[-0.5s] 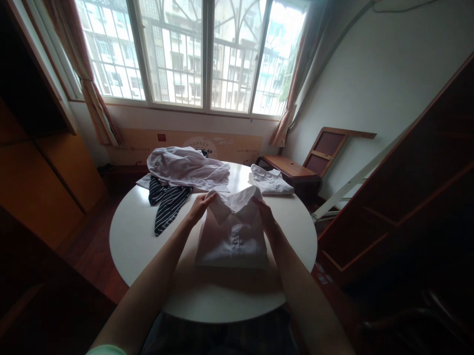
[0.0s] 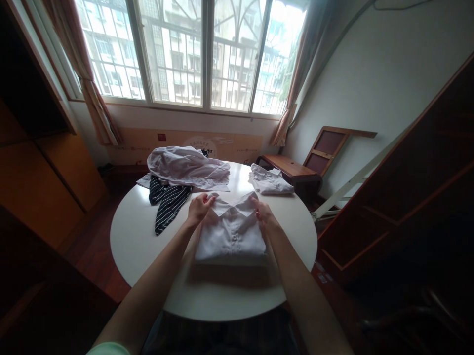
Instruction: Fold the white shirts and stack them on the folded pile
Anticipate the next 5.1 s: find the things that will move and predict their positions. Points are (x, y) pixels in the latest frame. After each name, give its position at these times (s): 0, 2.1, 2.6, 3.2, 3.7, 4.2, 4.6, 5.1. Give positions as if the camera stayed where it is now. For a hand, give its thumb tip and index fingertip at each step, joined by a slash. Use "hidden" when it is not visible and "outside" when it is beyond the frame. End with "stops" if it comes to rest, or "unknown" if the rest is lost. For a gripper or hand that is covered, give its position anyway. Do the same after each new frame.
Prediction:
left hand: (214, 198)/(209, 204) (207, 200)/(207, 205) (211, 198)/(211, 205) (214, 200)/(217, 205) (203, 201)/(202, 194) (225, 209)/(221, 200) (224, 202)/(215, 198) (210, 198)/(211, 195)
right hand: (249, 196)/(247, 201) (252, 207)/(253, 209) unknown

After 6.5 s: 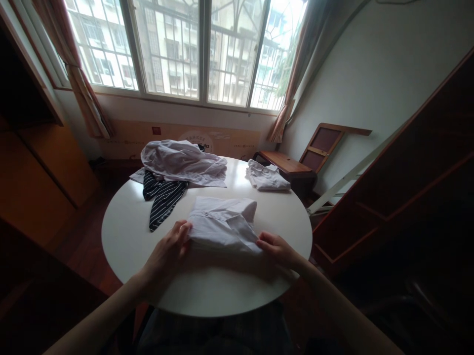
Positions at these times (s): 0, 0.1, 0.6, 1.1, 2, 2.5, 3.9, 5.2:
folded white collared shirt: (224, 224) (224, 224) (224, 225) (222, 222) (222, 222) (222, 223) (220, 245) (228, 233)
left hand: (187, 239)/(193, 229) (185, 238)/(190, 235) (181, 237)/(186, 238) (181, 238)/(186, 238) (182, 239)/(186, 238) (183, 237)/(191, 232) (202, 224)/(204, 228) (207, 262)/(218, 238)
right hand: (258, 240)/(262, 247) (258, 239)/(262, 247) (252, 234)/(255, 234) (252, 254)/(245, 253) (247, 252)/(246, 254) (248, 251)/(247, 254) (244, 221)/(246, 220) (262, 237)/(266, 234)

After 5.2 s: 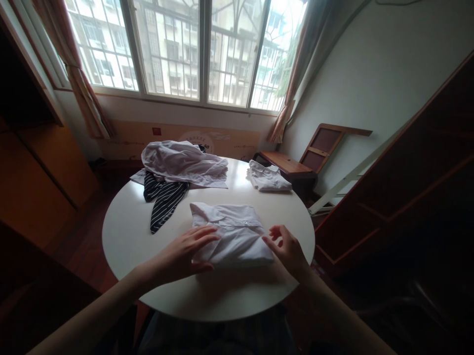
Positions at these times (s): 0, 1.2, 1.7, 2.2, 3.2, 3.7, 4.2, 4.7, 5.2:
left hand: (210, 264)/(220, 239) (201, 252)/(197, 256) (201, 254)/(195, 263) (200, 258)/(197, 245) (198, 223)/(197, 219) (202, 223)/(195, 235) (199, 221)/(197, 224) (198, 219)/(193, 225) (199, 225)/(198, 231)
right hand: (264, 238)/(269, 236) (276, 262)/(270, 266) (278, 262)/(275, 265) (279, 260)/(275, 262) (239, 232)/(236, 219) stops

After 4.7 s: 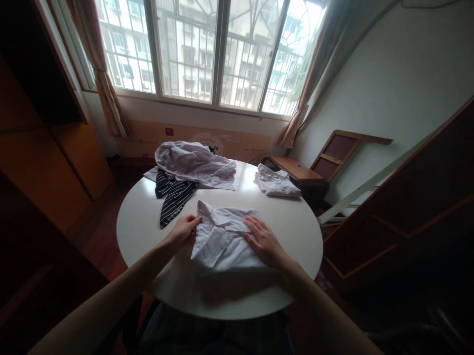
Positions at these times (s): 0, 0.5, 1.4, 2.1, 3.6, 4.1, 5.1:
left hand: (205, 218)/(199, 224) (206, 224)/(205, 229) (207, 242)/(199, 258) (202, 231)/(194, 233) (199, 213)/(195, 216) (198, 205)/(195, 212) (237, 229)/(228, 214)

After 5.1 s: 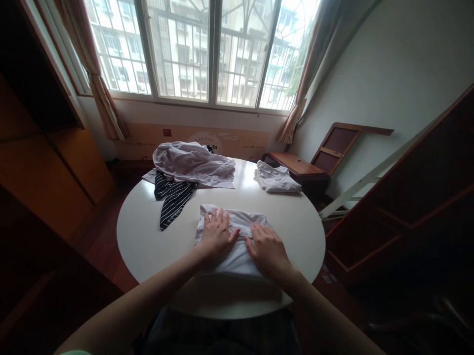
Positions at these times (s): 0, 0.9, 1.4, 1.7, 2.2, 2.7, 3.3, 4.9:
folded white collared shirt: (235, 242) (235, 243) (234, 240) (234, 238) (237, 236) (235, 232) (243, 227) (281, 174)
left hand: (237, 228)/(228, 214) (231, 223)/(232, 214) (229, 220)/(230, 214) (233, 251)/(232, 227) (221, 235)/(225, 212) (215, 213)/(214, 215) (226, 221)/(222, 205) (270, 177)/(266, 166)
right hand: (247, 235)/(248, 228) (247, 226)/(252, 223) (236, 260)/(238, 239) (235, 262)/(237, 239) (253, 232)/(257, 226) (260, 225)/(262, 221) (261, 223)/(268, 207) (290, 175)/(293, 168)

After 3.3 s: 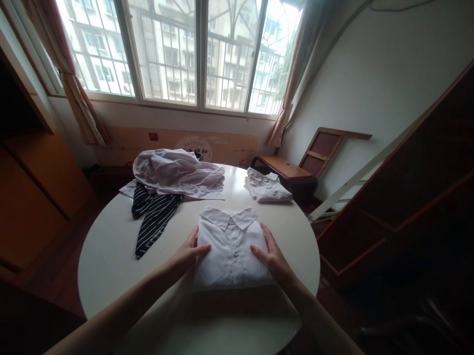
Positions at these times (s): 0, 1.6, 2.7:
folded white collared shirt: (233, 248) (272, 182) (271, 182)
left hand: (213, 244)/(209, 222) (260, 185)/(256, 173) (226, 197)/(227, 184)
right hand: (252, 243)/(260, 222) (281, 182)/(284, 174) (260, 179)/(263, 175)

